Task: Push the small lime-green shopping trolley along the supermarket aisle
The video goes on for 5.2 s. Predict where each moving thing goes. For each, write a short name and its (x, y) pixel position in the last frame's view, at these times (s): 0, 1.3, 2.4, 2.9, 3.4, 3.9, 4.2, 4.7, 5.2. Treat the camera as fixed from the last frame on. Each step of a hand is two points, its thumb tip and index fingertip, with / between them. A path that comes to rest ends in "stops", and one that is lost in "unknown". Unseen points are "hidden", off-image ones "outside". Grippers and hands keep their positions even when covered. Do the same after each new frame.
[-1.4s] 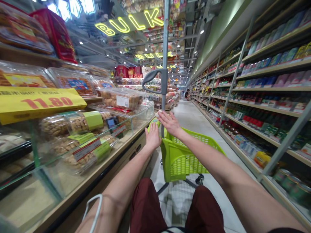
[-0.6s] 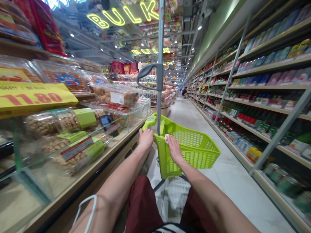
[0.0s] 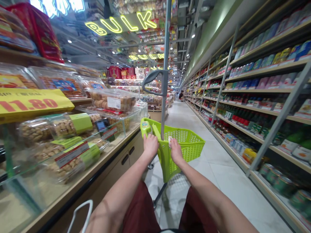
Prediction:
small lime-green shopping trolley: (174, 146) (165, 146) (166, 150) (170, 149) (171, 149) stops
crumpled white wipe: (170, 139) (175, 143) (185, 141) (196, 138) (199, 137) (190, 136) (185, 135) stops
left hand: (159, 143)/(157, 142) (175, 146)/(171, 141) (171, 142)/(164, 135) (168, 144)/(162, 135) (165, 144)/(161, 136) (165, 145)/(162, 136) (166, 146)/(164, 136) (163, 150)/(164, 137) (163, 150)/(163, 137)
right hand: (173, 147)/(171, 140) (180, 143)/(173, 139) (188, 143)/(184, 139) (198, 141)/(195, 135) (200, 140)/(197, 135) (191, 144)/(189, 137) (188, 144)/(184, 137) stops

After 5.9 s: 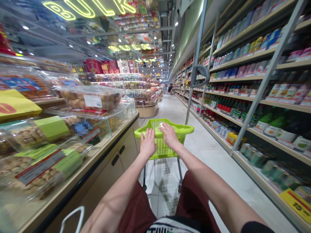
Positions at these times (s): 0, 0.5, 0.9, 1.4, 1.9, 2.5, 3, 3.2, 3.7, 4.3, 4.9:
crumpled white wipe: (161, 126) (160, 125) (165, 124) (171, 123) (168, 129) (158, 131) (144, 130) (154, 130) (151, 129) (151, 129) (154, 128)
left hand: (155, 143)/(154, 130) (152, 143)/(152, 131) (153, 143)/(153, 130) (151, 144)/(151, 132) (169, 133)/(168, 123) (159, 135)/(157, 126) (142, 134)/(144, 126) (152, 134)/(154, 126) (148, 135)/(152, 127) (148, 134)/(150, 126) (153, 132)/(156, 126)
right hand: (166, 132)/(161, 127) (162, 134)/(157, 128) (165, 130)/(162, 126) (170, 129)/(167, 124) (172, 120)/(172, 115) (170, 130)/(171, 125) (170, 132)/(169, 126) (170, 133)/(169, 127) (173, 132)/(172, 126) (174, 133)/(173, 127) (179, 131)/(179, 126)

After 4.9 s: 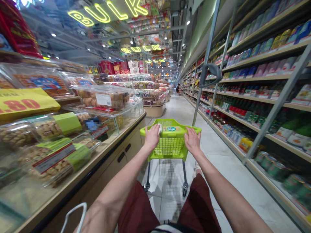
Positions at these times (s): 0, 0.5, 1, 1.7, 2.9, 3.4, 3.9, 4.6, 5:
crumpled white wipe: (159, 128) (163, 125) (180, 129) (171, 127) (170, 131) (168, 133) (159, 133) (176, 136) (176, 135)
left hand: (158, 133)/(161, 126) (161, 128)/(163, 122) (177, 135)/(183, 130) (168, 134)/(173, 128) (169, 134)/(171, 128) (166, 137)/(169, 130) (156, 138)/(161, 131) (172, 144)/(179, 134) (171, 145)/(178, 135)
right hand: (186, 133)/(185, 128) (185, 134)/(185, 128) (187, 134)/(186, 128) (179, 132)/(178, 126) (178, 132)/(176, 127) (176, 134)/(173, 129) (178, 134)/(176, 129) (183, 135)/(181, 130) (184, 137)/(181, 132)

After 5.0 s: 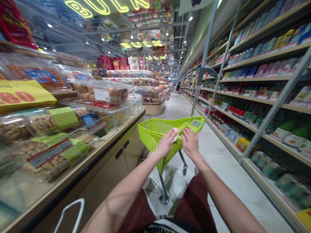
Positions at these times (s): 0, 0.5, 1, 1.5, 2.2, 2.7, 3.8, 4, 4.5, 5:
crumpled white wipe: (175, 133) (176, 133) (180, 133) (174, 132) (182, 133) (176, 133) (176, 133) (188, 134) (186, 144) (182, 154)
left hand: (169, 142)/(177, 133) (170, 142)/(178, 133) (174, 143)/(181, 133) (170, 141)/(176, 134) (179, 142)/(184, 134) (174, 141)/(179, 133) (174, 142)/(179, 133) (184, 146)/(191, 139) (180, 153)/(187, 148) (178, 162)/(185, 158)
right hand: (183, 135)/(180, 130) (186, 136)/(184, 132) (184, 137)/(181, 133) (190, 138)/(186, 135) (186, 140)/(184, 135) (191, 144)/(187, 136) (195, 142)/(193, 133) (196, 142)/(192, 134) (191, 147)/(188, 138) (197, 154)/(193, 144)

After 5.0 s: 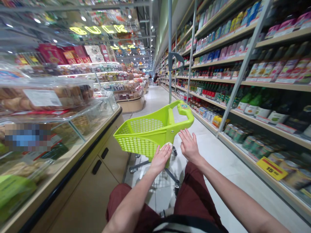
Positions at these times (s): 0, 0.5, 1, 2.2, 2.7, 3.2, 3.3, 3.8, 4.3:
crumpled white wipe: (169, 146) (170, 147) (168, 146) (155, 132) (156, 129) (137, 135) (138, 132) (137, 137) (142, 142)
left hand: (167, 156)/(173, 149) (169, 157)/(174, 151) (168, 154)/(173, 149) (150, 144)/(157, 135) (151, 142)/(158, 132) (137, 147)/(142, 137) (138, 144)/(142, 134) (138, 148)/(142, 139) (142, 152)/(146, 144)
right hand: (183, 143)/(178, 133) (179, 141)/(174, 132) (176, 138)/(171, 129) unknown

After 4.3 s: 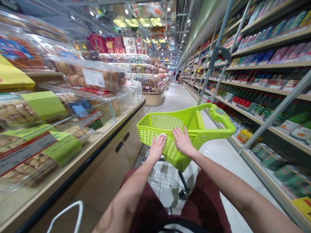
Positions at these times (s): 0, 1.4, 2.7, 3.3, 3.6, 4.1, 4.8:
small lime-green shopping trolley: (179, 133) (181, 131) (184, 131) (187, 131) (189, 132) stops
crumpled white wipe: (163, 137) (157, 135) (144, 138) (144, 141) (152, 133) (156, 133) (169, 134)
left hand: (162, 146)/(167, 140) (156, 143)/(160, 136) (141, 144)/(144, 136) (143, 150)/(146, 141) (154, 142)/(158, 134) (154, 136)/(157, 128) (164, 138)/(168, 131)
right hand: (176, 139)/(173, 130) (168, 137)/(166, 129) (163, 139)/(160, 130) (166, 142)/(164, 133) (171, 140)/(168, 130) (185, 136)/(183, 128) (182, 140)/(180, 132)

